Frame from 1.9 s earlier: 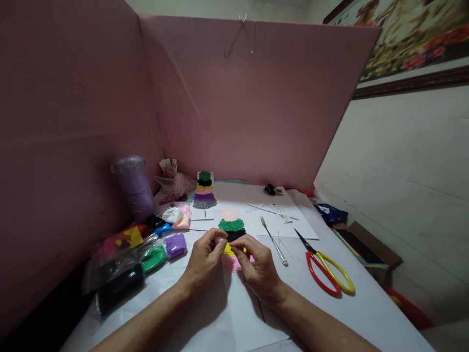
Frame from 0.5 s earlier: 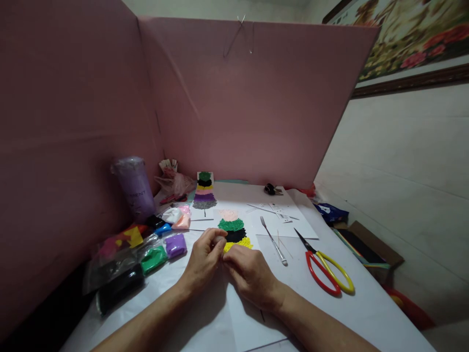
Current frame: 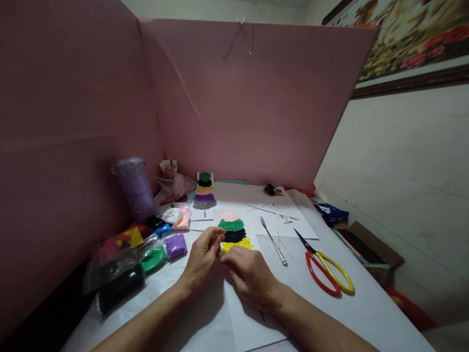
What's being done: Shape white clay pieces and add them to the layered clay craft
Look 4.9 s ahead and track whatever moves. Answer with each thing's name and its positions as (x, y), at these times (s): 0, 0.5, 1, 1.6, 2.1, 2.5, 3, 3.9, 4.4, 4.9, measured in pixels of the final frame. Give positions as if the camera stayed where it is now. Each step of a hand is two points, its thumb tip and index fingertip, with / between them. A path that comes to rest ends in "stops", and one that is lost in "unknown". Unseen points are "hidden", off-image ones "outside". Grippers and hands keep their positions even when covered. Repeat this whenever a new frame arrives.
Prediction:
left hand: (224, 234)/(227, 234) (222, 233)/(223, 229) (226, 235)/(228, 230) (225, 235)/(228, 229) (226, 238)/(226, 229) (228, 240)/(226, 237) (229, 242)/(226, 250) (225, 234)/(227, 235) (223, 235)/(225, 235) (229, 237)/(230, 243)

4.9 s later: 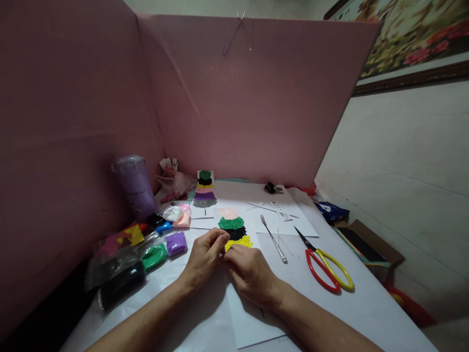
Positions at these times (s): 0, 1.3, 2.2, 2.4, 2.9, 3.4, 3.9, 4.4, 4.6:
small white clay piece: hidden (222, 236) (223, 233) (214, 227) (215, 231) (231, 242) (232, 238) (232, 232) (232, 230)
left hand: (229, 234)/(230, 240) (223, 231)/(228, 231) (225, 231)/(230, 230) (216, 226)/(217, 221) (217, 228)/(217, 227) (229, 238)/(228, 245) (232, 239)/(231, 242) (223, 232)/(222, 232) (221, 229)/(220, 230)
right hand: (229, 264)/(224, 270) (228, 264)/(223, 269) (248, 227)/(244, 230) (252, 226)/(246, 228) (250, 229)/(245, 230) (232, 247)/(226, 242) (236, 237)/(234, 242) (246, 227)/(245, 229) (246, 226)/(245, 228)

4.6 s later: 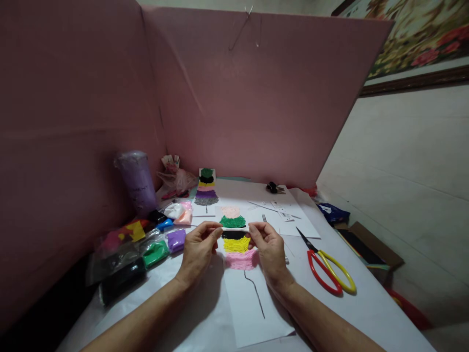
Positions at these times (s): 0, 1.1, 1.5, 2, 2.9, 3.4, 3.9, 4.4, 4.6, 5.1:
small white clay piece: (235, 229) (233, 236) (235, 238) (234, 240) (233, 237) (235, 230) (233, 235) stops
left hand: (225, 227)/(223, 228) (233, 234)/(230, 239) (233, 234)/(234, 238) (233, 234)/(235, 241) (231, 238)/(229, 232) (229, 232)/(225, 231) (235, 237)/(229, 233) (236, 236)/(233, 242) (236, 237)/(236, 241) (235, 235)/(232, 236)
right hand: (250, 225)/(248, 227) (236, 241)/(236, 238) (233, 248)/(232, 240) (237, 244)/(231, 244) (240, 235)/(242, 241) (246, 227)/(248, 226) (232, 245)/(235, 231) (234, 241)/(231, 238) (234, 239)/(232, 239) (241, 232)/(241, 235)

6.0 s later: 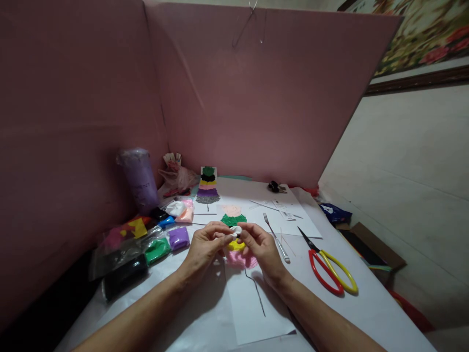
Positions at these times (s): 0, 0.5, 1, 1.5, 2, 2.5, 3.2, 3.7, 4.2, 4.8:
left hand: (235, 235)/(232, 234) (237, 235)/(235, 239) (240, 235)/(238, 240) (233, 238)/(234, 238) (227, 226)/(222, 226) (235, 236)/(231, 223) (236, 238)/(235, 237) (237, 236)/(236, 239) (236, 236)/(235, 234) (227, 226)/(222, 226)
right hand: (240, 231)/(237, 226) (234, 239)/(231, 234) (235, 236)/(235, 240) (243, 230)/(244, 233) (252, 221)/(253, 223) (233, 240)/(236, 229) (235, 237)/(235, 234) (240, 230)/(240, 232) (237, 236)/(237, 240) (248, 223)/(251, 231)

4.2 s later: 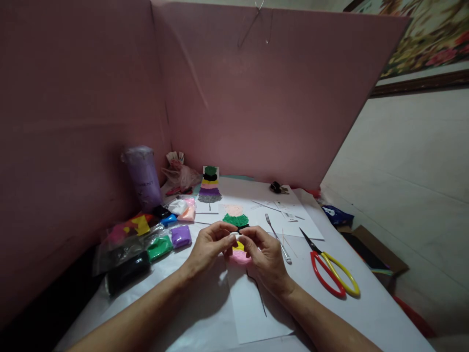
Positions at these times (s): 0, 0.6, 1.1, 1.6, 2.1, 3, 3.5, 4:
left hand: (239, 235)/(238, 233) (230, 226)/(225, 225) (234, 229)/(231, 229) (239, 234)/(237, 232) (243, 235)/(238, 238) (230, 228)/(226, 225) (239, 236)/(237, 226) (239, 236)/(236, 235)
right hand: (240, 236)/(240, 239) (251, 223)/(254, 231) (253, 221)/(251, 227) (236, 239)/(239, 234) (237, 235)/(238, 239) (253, 224)/(254, 225) (241, 234)/(240, 228) (236, 239)/(237, 231)

